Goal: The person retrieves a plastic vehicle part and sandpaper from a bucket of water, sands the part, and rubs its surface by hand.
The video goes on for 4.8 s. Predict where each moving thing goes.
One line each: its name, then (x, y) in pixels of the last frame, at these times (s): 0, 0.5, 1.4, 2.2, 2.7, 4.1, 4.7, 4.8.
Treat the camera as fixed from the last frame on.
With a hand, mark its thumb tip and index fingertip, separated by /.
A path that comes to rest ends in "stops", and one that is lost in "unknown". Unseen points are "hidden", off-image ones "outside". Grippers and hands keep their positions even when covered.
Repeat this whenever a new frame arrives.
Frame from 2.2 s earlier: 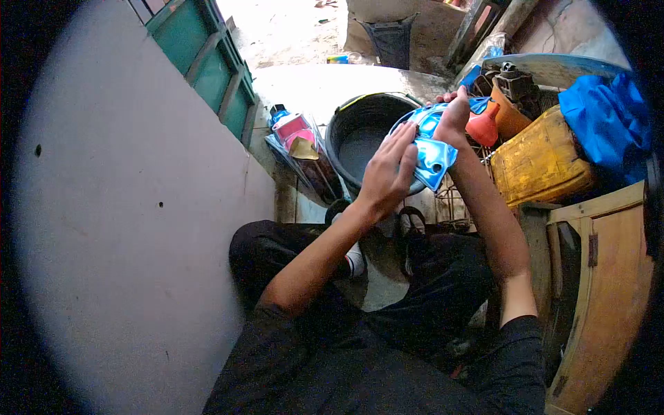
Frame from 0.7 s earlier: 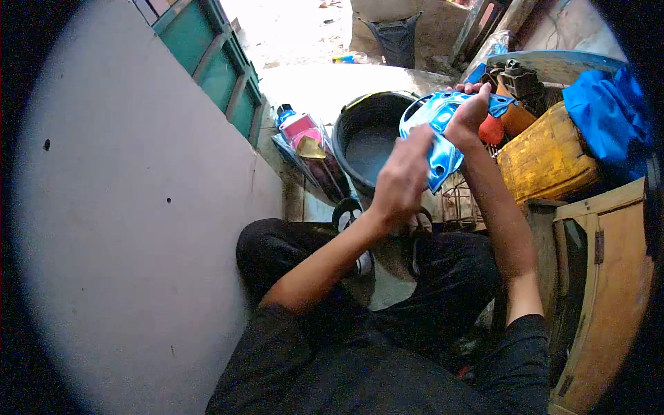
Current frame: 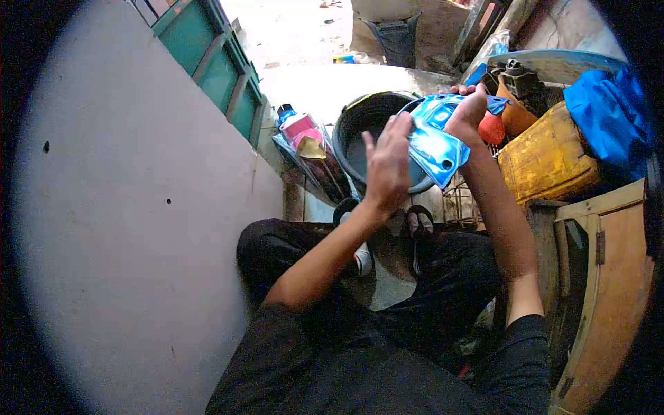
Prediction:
left hand: (405, 141)/(410, 115) (442, 194)/(452, 151) (408, 136)/(417, 117) (426, 171)/(440, 146) (403, 134)/(402, 116) (392, 128)/(409, 117) (427, 170)/(437, 140) (406, 140)/(413, 118)
right hand: (479, 83)/(467, 91) (474, 84)/(460, 92) (467, 84)/(450, 94) (464, 81)/(449, 88) (466, 76)/(451, 88) (472, 81)/(457, 91) (479, 82)/(460, 90) (478, 82)/(459, 91)

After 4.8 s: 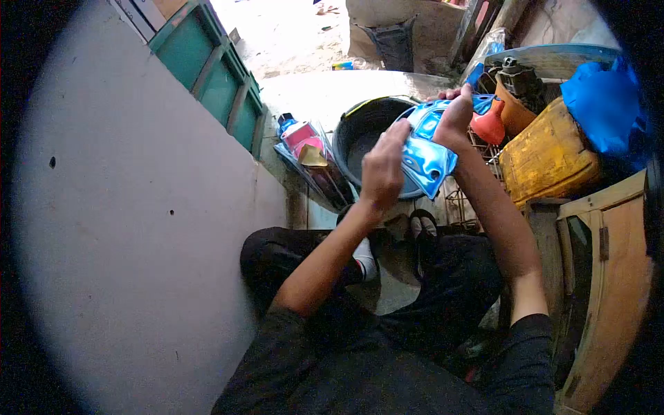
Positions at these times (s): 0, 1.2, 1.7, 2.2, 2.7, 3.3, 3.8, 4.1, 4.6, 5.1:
left hand: (401, 145)/(407, 123) (436, 206)/(455, 171) (405, 157)/(409, 126) (436, 203)/(442, 151) (406, 146)/(410, 118) (441, 211)/(456, 172) (400, 140)/(403, 122) (395, 137)/(397, 119) (417, 166)/(419, 136) (408, 149)/(409, 128)
right hand: (472, 83)/(453, 93) (461, 84)/(448, 92) (464, 84)/(449, 94) (466, 84)/(452, 92) (464, 86)/(452, 93) stops

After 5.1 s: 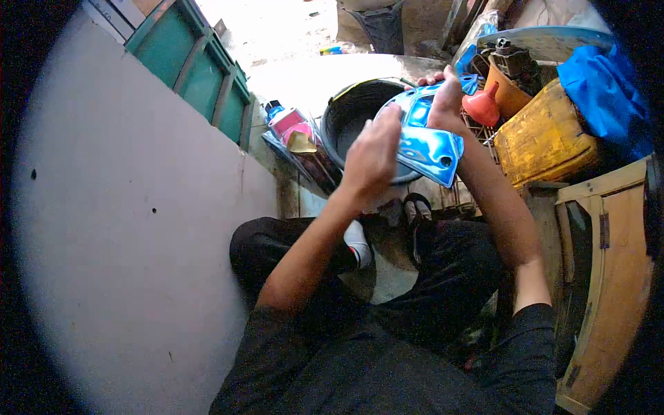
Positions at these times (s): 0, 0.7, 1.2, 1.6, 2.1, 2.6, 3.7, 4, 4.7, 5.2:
glossy blue plastic vehicle cover: (417, 126) (411, 130) (409, 123) (411, 121) (412, 119) (406, 123) (416, 119) (411, 121) (406, 119) (421, 107)
left hand: (397, 131)/(397, 110) (405, 127)/(383, 104) (403, 127)/(377, 104) (416, 133)/(382, 105) (400, 115)/(377, 101) (389, 115)/(368, 93) (416, 133)/(387, 96) (394, 117)/(375, 91) (369, 112)/(361, 99) (421, 156)/(431, 122)
right hand: (451, 66)/(437, 74) (429, 58)/(414, 75) (425, 58)/(407, 71) (432, 54)/(414, 66) (422, 51)/(406, 67) (414, 52)/(397, 70) (433, 46)/(410, 56) (423, 47)/(398, 61) (429, 46)/(407, 57) (454, 50)/(433, 55)

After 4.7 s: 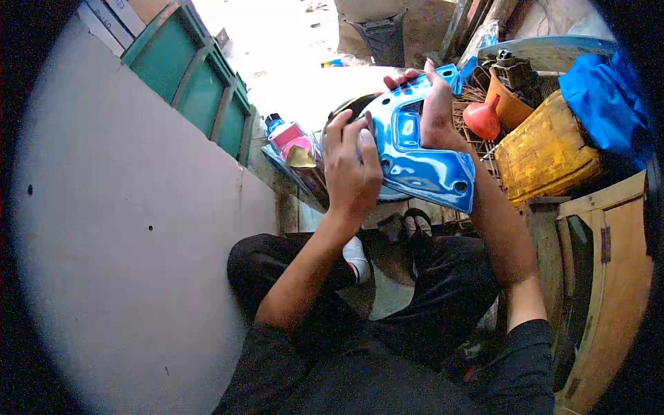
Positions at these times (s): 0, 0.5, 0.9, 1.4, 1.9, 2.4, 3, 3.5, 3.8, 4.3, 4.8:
glossy blue plastic vehicle cover: (407, 137) (422, 123) (424, 127) (422, 130) (426, 128) (423, 126) (425, 127) (431, 126) (428, 124) (424, 129) (421, 122)
small gray piece of sandpaper: (366, 122) hidden hidden hidden hidden hidden hidden (381, 129) (405, 144) (389, 132) (395, 138)
left hand: (368, 131)/(361, 117) (421, 177)/(432, 142) (417, 167)/(411, 126) (396, 149)/(396, 115) (397, 166)/(407, 130) (372, 152)/(366, 100) (376, 148)/(376, 102) (407, 159)/(404, 126) (421, 168)/(412, 130) (418, 160)/(407, 125) (431, 175)/(431, 139)
right hand: (430, 60)/(408, 73) (456, 64)/(434, 70) (454, 67)/(432, 72) (452, 73)/(435, 75) (454, 78)/(437, 81) (468, 79)/(451, 81) (479, 84)/(462, 86) (492, 90)/(475, 90) (488, 90)/(469, 90) (477, 85)/(456, 87) (479, 84)/(459, 88)

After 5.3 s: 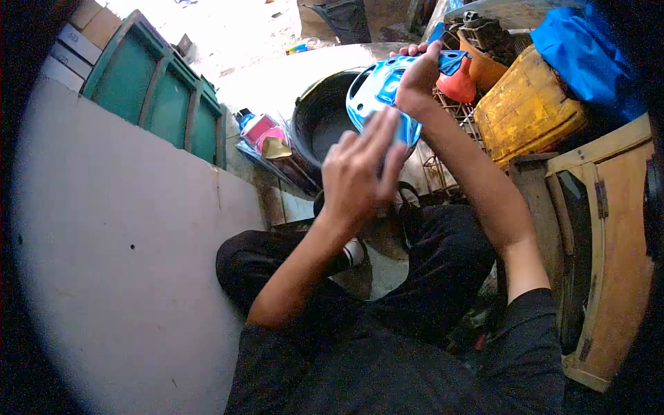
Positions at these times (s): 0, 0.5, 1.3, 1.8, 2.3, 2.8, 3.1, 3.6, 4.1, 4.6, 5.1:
glossy blue plastic vehicle cover: (386, 92) (384, 95) (378, 103) (376, 103) (369, 110) (363, 112) (366, 117) (366, 115) stops
small gray piece of sandpaper: (364, 119) (371, 125) (392, 129) (398, 125) (405, 132) (402, 128) (416, 138) (409, 133) (415, 137) (404, 130) (396, 122)
left hand: (405, 153)/(396, 117) (407, 163)/(401, 124) (396, 150)/(392, 125) (397, 147)/(397, 121) (400, 154)/(409, 134) (390, 154)/(404, 129) (401, 161)/(417, 140) (391, 152)/(406, 130) (397, 160)/(415, 141) (389, 149)/(400, 128) (391, 145)/(402, 125)
right hand: (441, 39)/(419, 50) (435, 38)/(413, 48) (403, 46)/(389, 56) (399, 44)/(384, 55) (370, 53)/(362, 68) (364, 57)/(349, 74) (364, 59)/(355, 74) (358, 62)/(352, 76) (361, 60)/(346, 77) stops

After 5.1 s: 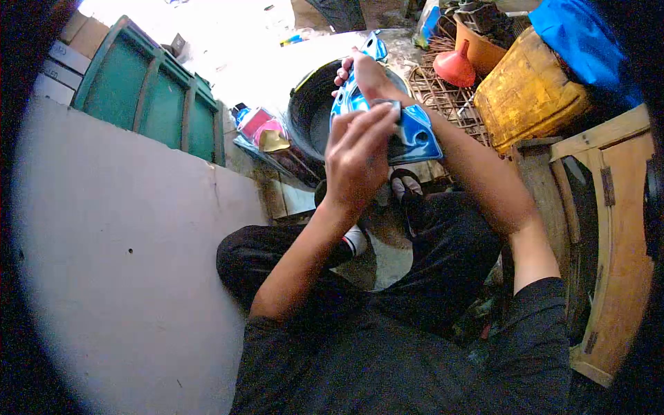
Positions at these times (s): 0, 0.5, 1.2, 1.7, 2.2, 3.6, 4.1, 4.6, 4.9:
glossy blue plastic vehicle cover: (357, 100) (358, 99) (361, 107) (365, 109) (362, 108) (375, 90) (377, 86) stops
small gray piece of sandpaper: (390, 108) (407, 115) (413, 126) (419, 133) (416, 132) (386, 115) (398, 122) (413, 130) (398, 122)
left hand: (387, 132)/(396, 111) (399, 137)/(408, 117) (398, 143)/(409, 127) (406, 151)/(417, 140) (409, 156)/(418, 143) (383, 138)/(389, 122) (392, 142)/(397, 132) (393, 144)/(403, 135) (387, 140)/(395, 132)
right hand: (350, 47)/(337, 64) (349, 49)/(338, 64) (349, 45)/(339, 61) (347, 46)/(342, 61) (345, 50)/(336, 63) (398, 21)/(384, 35) (411, 16)/(395, 27) (422, 13)/(404, 23) (420, 13)/(406, 24)

